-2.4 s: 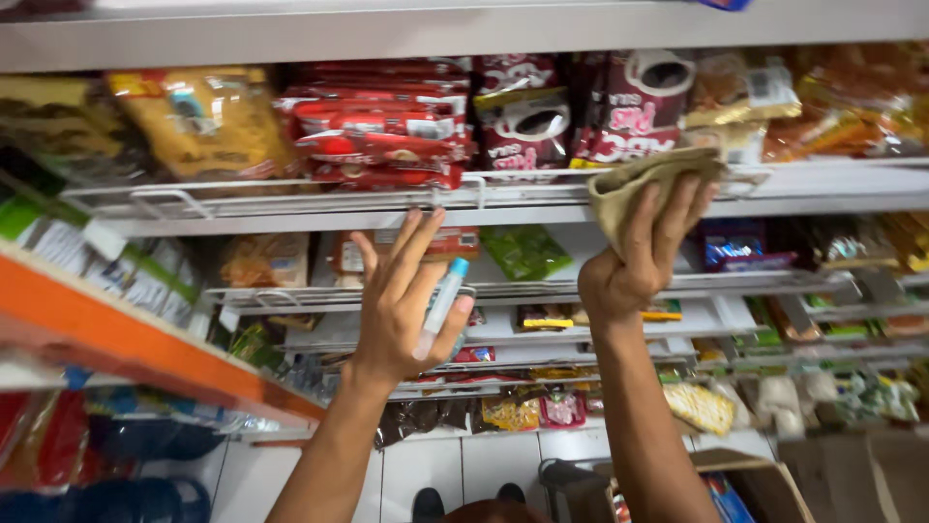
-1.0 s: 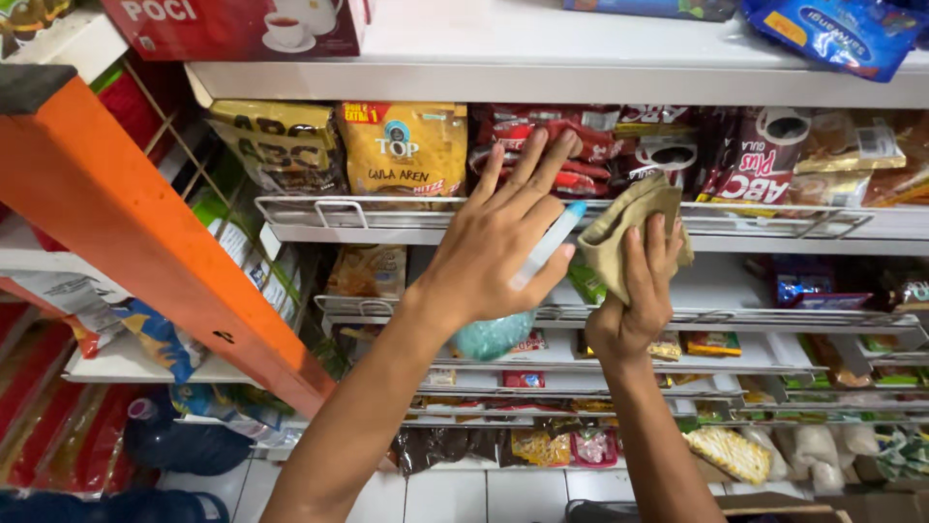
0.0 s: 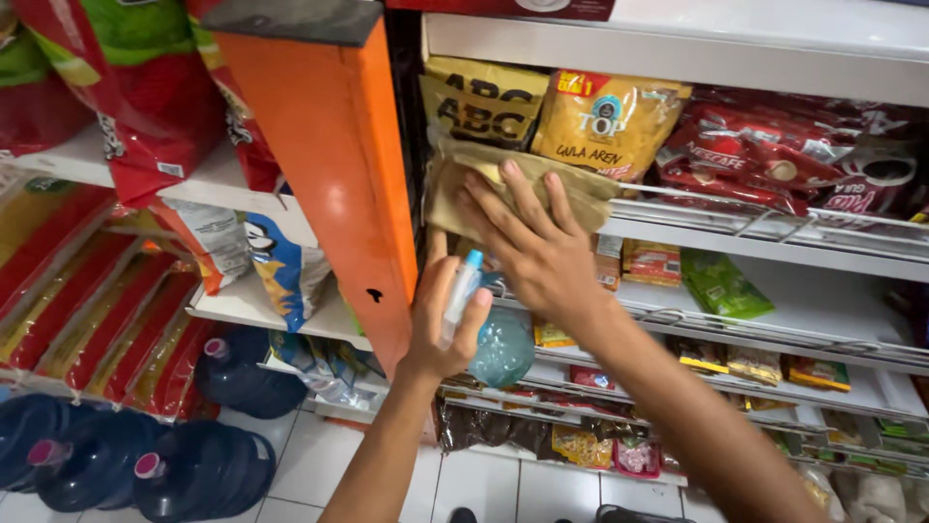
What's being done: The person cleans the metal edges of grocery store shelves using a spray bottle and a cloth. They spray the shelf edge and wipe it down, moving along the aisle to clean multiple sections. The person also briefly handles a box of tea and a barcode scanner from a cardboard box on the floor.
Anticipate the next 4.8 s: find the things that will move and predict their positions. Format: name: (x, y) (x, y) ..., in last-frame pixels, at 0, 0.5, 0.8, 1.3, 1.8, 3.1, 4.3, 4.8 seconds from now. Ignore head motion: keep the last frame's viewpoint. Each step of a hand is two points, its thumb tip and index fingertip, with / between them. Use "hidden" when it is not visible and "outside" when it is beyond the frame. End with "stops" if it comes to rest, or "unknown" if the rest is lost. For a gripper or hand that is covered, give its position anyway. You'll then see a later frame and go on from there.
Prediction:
blue spray bottle with white trigger head: (460, 302) (459, 303) (464, 301) (479, 298) (520, 306) (700, 315) (476, 344) (473, 341)
khaki cleaning cloth: (508, 189) (548, 204) (558, 201) (559, 195) (652, 203) (862, 242) (530, 281) (571, 297)
left hand: (485, 289)/(474, 275) (483, 292)/(479, 269) (489, 291)/(485, 265) (505, 288)/(498, 267) (551, 295)/(535, 263) (743, 315)/(715, 283) (489, 330)/(475, 295) (490, 332)/(485, 303)
right hand: (490, 251)/(468, 198) (528, 239)/(487, 207) (536, 247)/(495, 212) (505, 242)/(487, 199) (590, 241)/(606, 198) (826, 276)/(838, 240) (527, 320)/(497, 301) (565, 327)/(533, 310)

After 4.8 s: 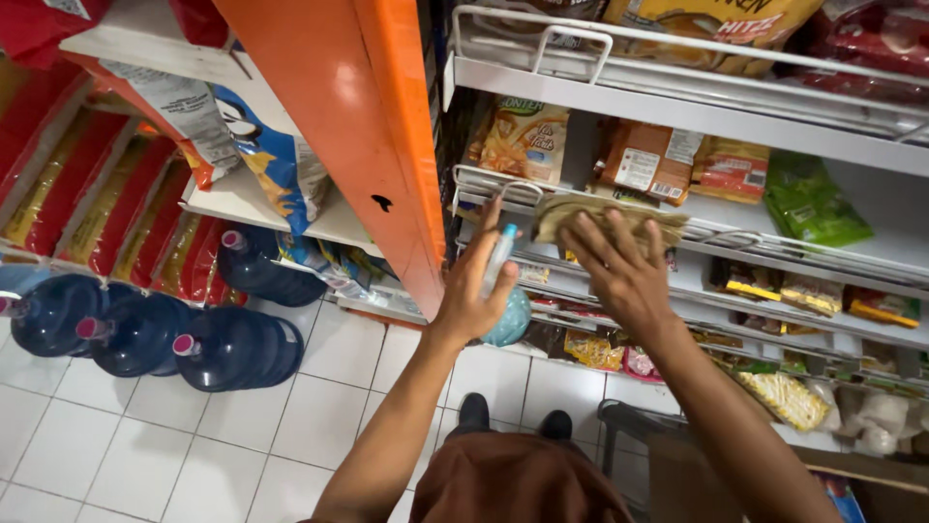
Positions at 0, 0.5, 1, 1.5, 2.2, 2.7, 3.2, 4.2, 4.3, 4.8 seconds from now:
blue spray bottle with white trigger head: (495, 269) (472, 263) (499, 265) (498, 253) (522, 267) (506, 281) (552, 308) (485, 299) (473, 283) (450, 273)
khaki cleaning cloth: (607, 222) (530, 188) (633, 215) (598, 215) (576, 207) (581, 218) (584, 231) (556, 193) (535, 189) (567, 210)
left hand: (517, 261)/(512, 225) (491, 257)/(488, 233) (521, 264)/(526, 236) (520, 251)/(514, 225) (548, 259)/(532, 230) (525, 274)/(525, 258) (575, 315)/(574, 263) (502, 287)/(495, 254) (492, 270)/(488, 254) (465, 257)/(469, 235)
right hand: (594, 255)/(561, 234) (511, 221)/(483, 192) (609, 231)/(604, 213) (589, 225)/(565, 203) (565, 229)/(551, 204) (559, 235)/(543, 212) (625, 264)/(607, 249) (520, 220)/(490, 194) (501, 228)/(468, 198) (527, 246)/(487, 220)

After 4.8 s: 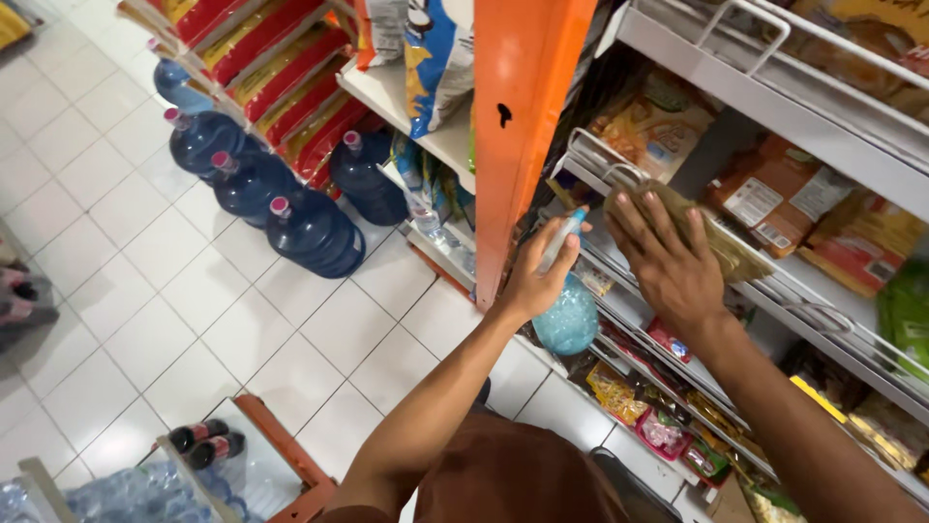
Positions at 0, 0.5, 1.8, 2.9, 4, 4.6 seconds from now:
blue spray bottle with white trigger head: (556, 247) (572, 253) (611, 252) (716, 321) (888, 434) outside
khaki cleaning cloth: (694, 232) (689, 232) (702, 240) outside outside outside
left hand: (578, 237)/(587, 221) (594, 245)/(606, 236) (633, 252)/(631, 229) (751, 329)/(732, 296) outside/(912, 410) outside
right hand: (637, 253)/(609, 214) (638, 260)/(612, 222) (657, 259)/(634, 220) (873, 402)/outside outside outside

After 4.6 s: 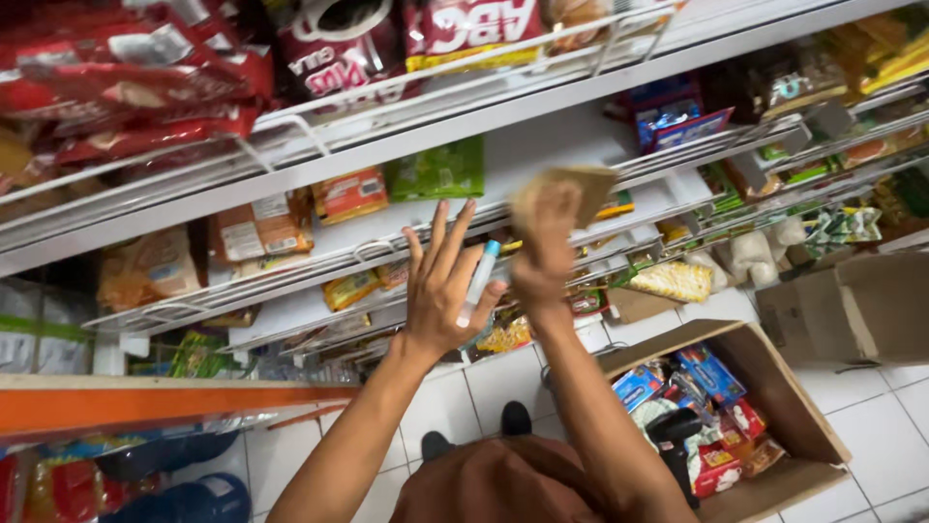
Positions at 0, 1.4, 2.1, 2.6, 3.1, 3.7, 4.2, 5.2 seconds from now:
blue spray bottle with white trigger head: (478, 286) (679, 226) (708, 222) (708, 222) (653, 236) (591, 251) (579, 285) (612, 278)
khaki cleaning cloth: (563, 196) (775, 161) (834, 133) (811, 149) (782, 164) (702, 173) (642, 229) (714, 240)
left hand: (501, 281)/(483, 253) (713, 226)/(685, 195) (738, 225)/(713, 193) (736, 230)/(712, 196) (685, 245)/(659, 206) (624, 258)/(597, 224) (615, 283)/(595, 251) (646, 271)/(622, 243)
right hand: (541, 245)/(540, 197) (722, 179)/(771, 148) (790, 159)/(845, 116) (756, 179)/(820, 139) (745, 194)/(774, 157) (652, 207)/(681, 165) (646, 235)/(659, 198) (736, 236)/(752, 211)

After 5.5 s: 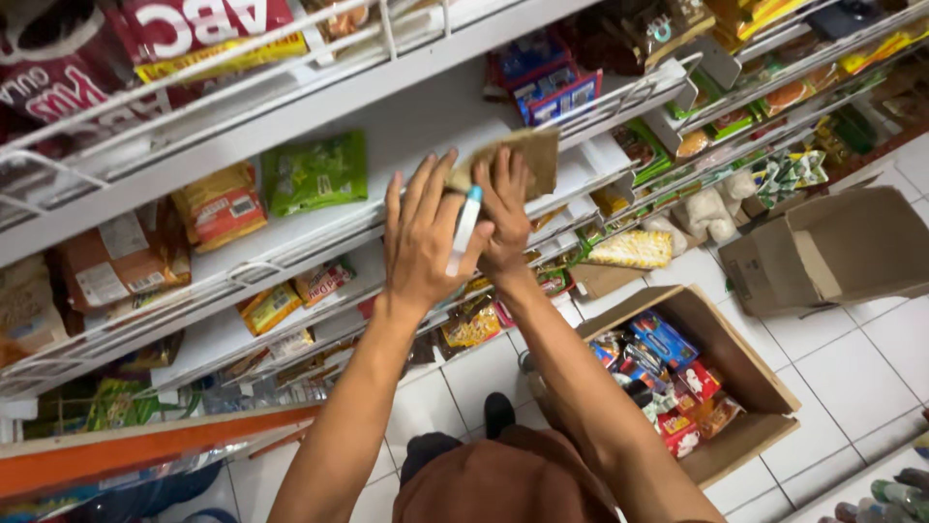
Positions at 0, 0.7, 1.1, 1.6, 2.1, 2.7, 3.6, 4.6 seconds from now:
blue spray bottle with white trigger head: (463, 232) (462, 234) (421, 255) (318, 301) (210, 353) (97, 425) (10, 498) (315, 340)
khaki cleaning cloth: (515, 160) (571, 137) (554, 139) (465, 184) (345, 238) (265, 276) (90, 350) (398, 229)
left hand: (491, 224)/(466, 200) (487, 228)/(469, 208) (446, 245)/(428, 230) (337, 284)/(326, 276) (225, 337)/(227, 320) (100, 412)/(119, 389) (1, 491)/(24, 458) (337, 339)/(328, 294)
right hand: (478, 204)/(484, 166) (538, 177)/(549, 131) (523, 183)/(525, 135) (454, 219)/(442, 175) (355, 261)/(301, 245) (280, 317)/(240, 282) (98, 402)/(42, 392) (410, 260)/(363, 240)

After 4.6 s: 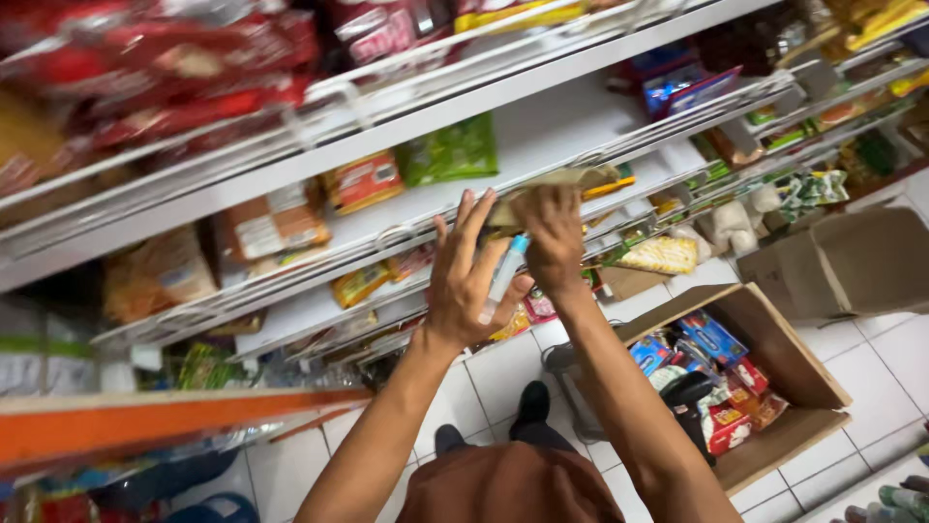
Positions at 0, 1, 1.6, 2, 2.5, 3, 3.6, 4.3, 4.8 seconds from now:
blue spray bottle with white trigger head: (502, 279) (640, 236) (647, 242) (644, 244) (651, 242) (642, 245) (643, 242) (621, 282) (600, 250)
khaki cleaning cloth: (544, 193) (715, 143) (701, 182) (695, 192) (680, 199) (706, 183) (715, 175) (670, 192) (655, 193)
left hand: (532, 277)/(511, 239) (667, 236)/(648, 208) (660, 242)/(646, 227) (655, 247)/(645, 232) (662, 244)/(651, 229) (657, 241)/(644, 231) (652, 245)/(645, 229) (640, 253)/(643, 223) (615, 249)/(601, 236)
right hand: (545, 225)/(515, 200) (690, 180)/(716, 133) (679, 196)/(698, 179) (689, 194)/(697, 179) (684, 193)/(696, 186) (691, 181)/(718, 174) (701, 165)/(730, 167) (650, 199)/(675, 188) (629, 202)/(659, 189)

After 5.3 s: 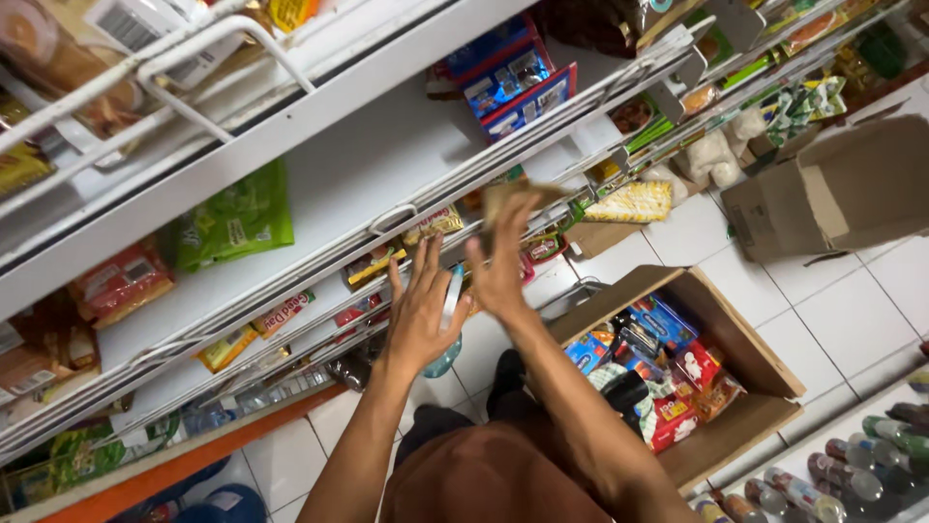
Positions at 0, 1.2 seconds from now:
blue spray bottle with white trigger head: (451, 301) (274, 402)
khaki cleaning cloth: (515, 203) (359, 298)
left hand: (468, 299)/(453, 282) (298, 387)/(281, 370)
right hand: (476, 237)/(531, 196) (322, 336)/(372, 285)

